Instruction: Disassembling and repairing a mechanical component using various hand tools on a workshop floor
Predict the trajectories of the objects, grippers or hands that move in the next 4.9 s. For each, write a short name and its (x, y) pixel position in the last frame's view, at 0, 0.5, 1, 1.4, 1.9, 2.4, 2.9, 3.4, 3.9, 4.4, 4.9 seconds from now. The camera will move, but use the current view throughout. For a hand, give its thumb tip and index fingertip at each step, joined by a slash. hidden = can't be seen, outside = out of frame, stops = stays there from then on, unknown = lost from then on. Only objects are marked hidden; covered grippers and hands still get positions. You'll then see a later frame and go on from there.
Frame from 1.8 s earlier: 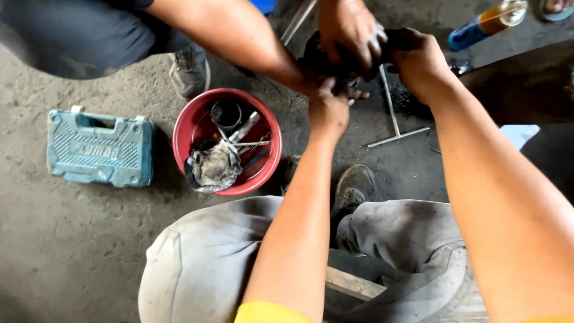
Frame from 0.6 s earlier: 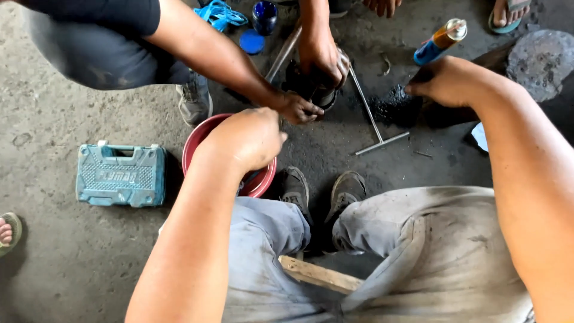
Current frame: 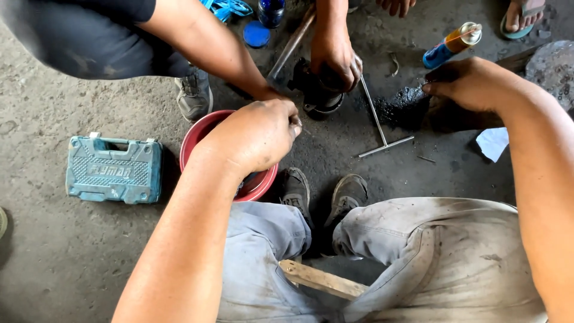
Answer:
dark starter motor: (319, 90) (319, 90) (319, 90) (319, 90) (320, 95) (307, 103) (307, 103) (310, 101) stops
left hand: (291, 130)/(289, 134) (286, 137)/(279, 123) (299, 135)/(295, 120) (295, 153)/(291, 131) (330, 151)/(323, 122) (292, 136)/(287, 117) (306, 121)/(298, 108) (317, 120)/(307, 110) (326, 118)/(317, 107) (328, 108)/(320, 97) (327, 103)/(316, 94)
right hand: (430, 89)/(431, 85) (419, 103)/(427, 94) (383, 118)/(393, 113) (380, 116)/(385, 113) (349, 97)/(347, 93) (341, 95)/(339, 89) (335, 92)/(330, 92) (335, 90)/(331, 89) (335, 92)/(331, 88) (328, 94)/(326, 92) (327, 95)/(327, 91)

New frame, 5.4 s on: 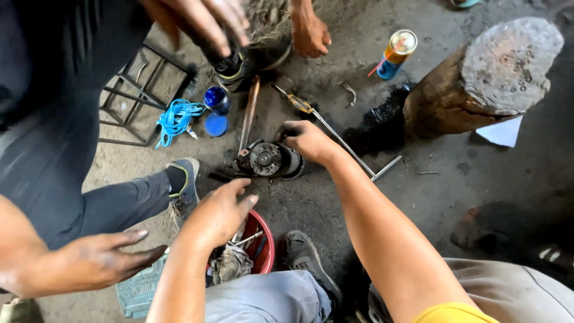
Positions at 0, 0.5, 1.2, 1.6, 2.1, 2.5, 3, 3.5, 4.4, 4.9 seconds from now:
left hand: (251, 202)/(247, 184) (286, 175)/(265, 143) (283, 174)/(261, 145) (284, 174)/(262, 145) (283, 177)/(262, 147) stops
right hand: (284, 142)/(278, 140) (276, 138)/(274, 142) (271, 134)/(269, 141) (282, 131)/(283, 140) (272, 132)/(267, 138) (272, 135)/(273, 148) (273, 135)/(279, 148) (273, 137)/(279, 149) (271, 137)/(269, 140) (274, 141)/(277, 149)

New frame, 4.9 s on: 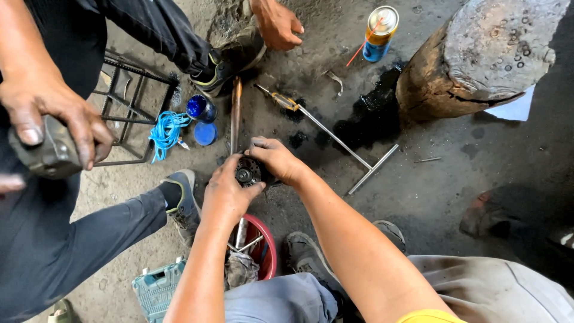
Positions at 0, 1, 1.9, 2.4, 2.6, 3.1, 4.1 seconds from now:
dark starter motor: (250, 170) (251, 171) (256, 167) (257, 163) (253, 166) (254, 168) (258, 160)
left hand: (262, 189)/(240, 159) (261, 189)/(240, 158) (251, 184)/(236, 154) (255, 182)/(239, 152) (246, 194)/(220, 156) (242, 199)/(236, 186) (229, 182)/(234, 151)
right hand: (244, 153)/(249, 161) (249, 156)/(250, 157) (260, 162)/(264, 153) (261, 163)/(262, 145) (266, 146)/(265, 140) (260, 151)/(263, 145) (265, 181)/(246, 142)

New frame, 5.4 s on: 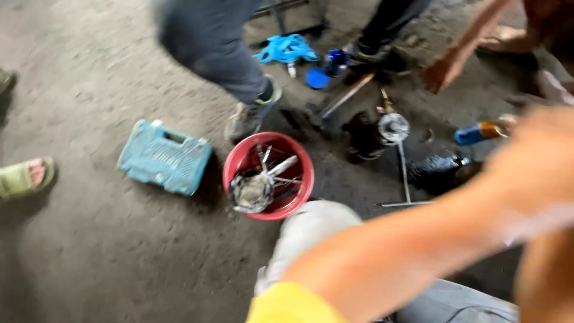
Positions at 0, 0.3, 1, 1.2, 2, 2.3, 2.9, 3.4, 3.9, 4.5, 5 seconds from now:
dirty grey rag: (251, 192) (251, 192) (259, 177) (430, 135) outside outside (555, 194) (562, 209) (442, 166) (282, 189) (273, 182)
grey metal motor end cap: hidden hidden hidden hidden outside outside outside outside outside (547, 132) outside

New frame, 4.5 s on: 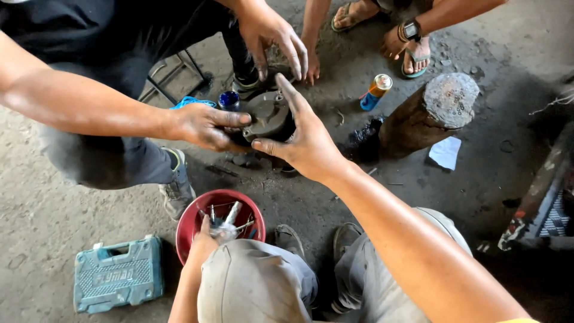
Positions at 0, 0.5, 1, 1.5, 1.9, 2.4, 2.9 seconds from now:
dirty grey rag: (222, 233) (208, 232) stops
grey metal motor end cap: (267, 118) (287, 120) (256, 141) (304, 112) (280, 124) (264, 132) hidden
left hand: (219, 235)/(206, 216) (269, 142)/(264, 130) (242, 111)/(255, 110) (239, 93)/(241, 102) (195, 92)/(189, 95) (192, 96)/(174, 99) (174, 96)/(182, 97)
right hand: (252, 147)/(280, 80) (301, 120)/(298, 96) (291, 160)/(284, 120) (287, 132)/(304, 89) (280, 141)/(293, 113) (274, 148)/(282, 122) (284, 141)/(292, 120)

